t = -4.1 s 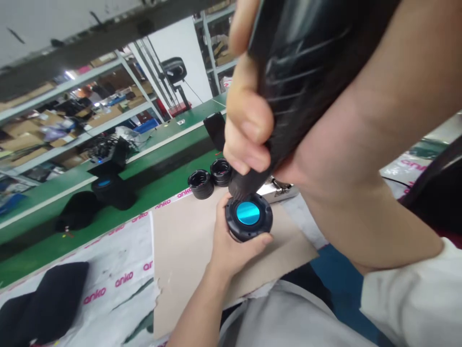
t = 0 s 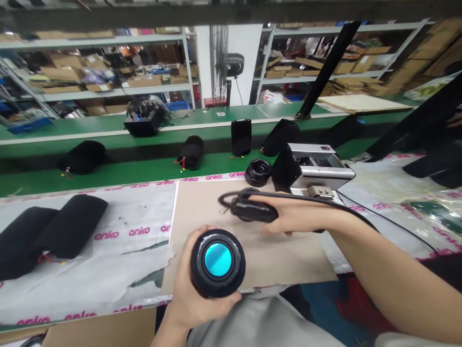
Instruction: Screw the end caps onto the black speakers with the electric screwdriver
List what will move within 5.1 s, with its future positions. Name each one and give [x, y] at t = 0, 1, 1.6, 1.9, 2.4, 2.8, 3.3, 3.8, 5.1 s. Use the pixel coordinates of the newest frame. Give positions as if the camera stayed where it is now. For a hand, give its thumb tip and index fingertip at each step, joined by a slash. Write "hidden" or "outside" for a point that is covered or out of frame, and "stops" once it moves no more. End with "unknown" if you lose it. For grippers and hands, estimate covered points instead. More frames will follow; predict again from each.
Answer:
black electric screwdriver: [254, 209] [276, 227] [271, 207] [265, 211] [304, 204] [342, 214] [269, 224] outside hidden
black speaker with blue disc: [217, 263] [231, 238] [237, 233] [240, 230] [240, 231] [237, 235] [240, 238] [269, 233] [300, 224]
black ring end cap: hidden [252, 240] [237, 232] [239, 230] [238, 230] [234, 234] [235, 238] [262, 234] [293, 224]
left hand: [237, 282]/[204, 228] [252, 268]/[235, 208] [248, 267]/[230, 205] [248, 268]/[233, 203] [265, 254]/[232, 203] [256, 261]/[234, 207] [264, 259]/[234, 210] [281, 254]/[267, 206] [317, 247]/[297, 198]
right hand: [263, 229]/[243, 204] [276, 255]/[249, 208] [257, 249]/[245, 198] [252, 246]/[248, 199] [273, 224]/[263, 188] [305, 224]/[298, 202] [252, 259]/[242, 213] outside unknown

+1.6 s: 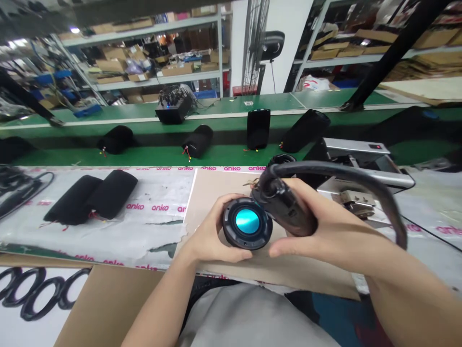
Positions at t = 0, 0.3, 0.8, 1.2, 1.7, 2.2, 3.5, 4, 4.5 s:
black electric screwdriver: [287, 204] [280, 208] [327, 206] [377, 225] [283, 222] outside hidden hidden outside
black speaker with blue disc: [246, 225] [249, 223] [250, 223] [246, 227] [249, 230] [281, 232] [320, 228] stops
black ring end cap: [247, 225] [249, 223] [248, 223] [244, 226] [244, 230] [273, 231] [312, 228] stops
left hand: [253, 259]/[243, 196] [253, 260]/[247, 196] [273, 251]/[245, 195] [263, 255]/[246, 199] [271, 255]/[246, 202] [292, 256]/[283, 204] [337, 257]/[321, 201] stops
right hand: [264, 244]/[260, 192] [260, 240]/[263, 194] [285, 222]/[281, 184] [324, 227]/[322, 204] [258, 253]/[255, 207] unknown

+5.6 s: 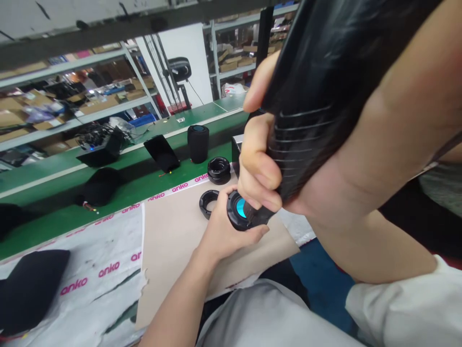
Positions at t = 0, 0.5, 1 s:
black speaker with blue disc: [243, 209] [239, 220] [246, 212]
black ring end cap: [243, 209] [239, 222] [246, 211]
left hand: [268, 228]/[244, 189] [266, 226]/[254, 212] [264, 230]/[239, 191]

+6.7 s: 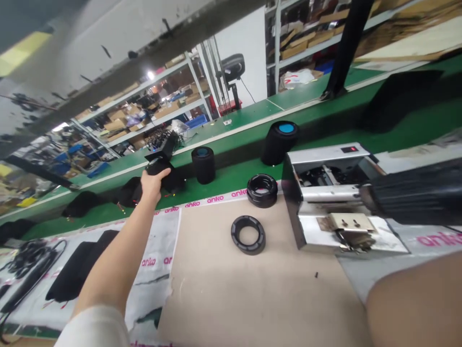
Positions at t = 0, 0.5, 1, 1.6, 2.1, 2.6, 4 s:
black electric screwdriver: hidden [226, 185] [240, 227] [253, 253] [309, 258] hidden [233, 260]
black speaker with blue disc: [162, 173] [196, 258] [191, 278] [201, 280] [200, 294] [210, 279] [216, 281]
black ring end cap: [248, 233] [248, 233] [241, 243] [226, 263] [268, 251] hidden [213, 282]
left hand: [167, 163]/[157, 162] [216, 282]/[179, 238] [208, 321]/[186, 246] [222, 334]/[195, 248] outside/[196, 256] [225, 339]/[201, 242] [238, 337]/[188, 236]

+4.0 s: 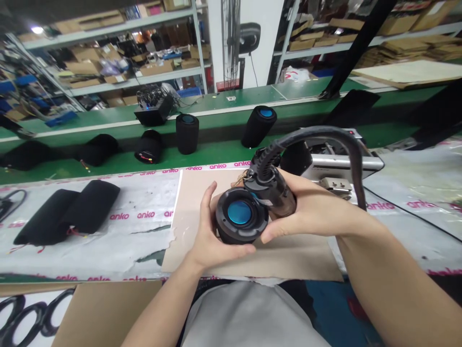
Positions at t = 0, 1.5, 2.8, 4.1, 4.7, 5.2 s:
black electric screwdriver: [273, 191] [260, 206] outside hidden [445, 57] hidden
black speaker with blue disc: [240, 216] [239, 222] [294, 209] [289, 211] stops
black ring end cap: [242, 214] [239, 222] [293, 209] [288, 211] stops
left hand: [258, 252]/[213, 182] [258, 260]/[225, 185] [320, 229]/[288, 185] [313, 233]/[282, 186] [317, 236]/[287, 187] [317, 235]/[283, 187]
right hand: [259, 244]/[232, 173] [252, 243]/[231, 189] outside/[399, 146] unknown

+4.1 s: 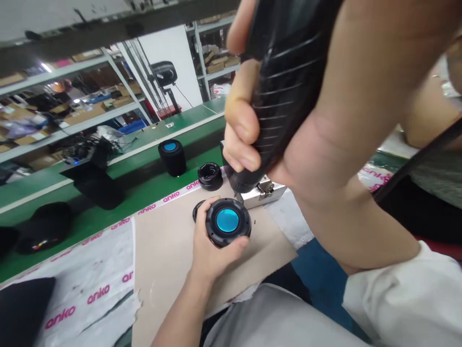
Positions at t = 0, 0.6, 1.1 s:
black electric screwdriver: hidden [208, 115] [277, 108]

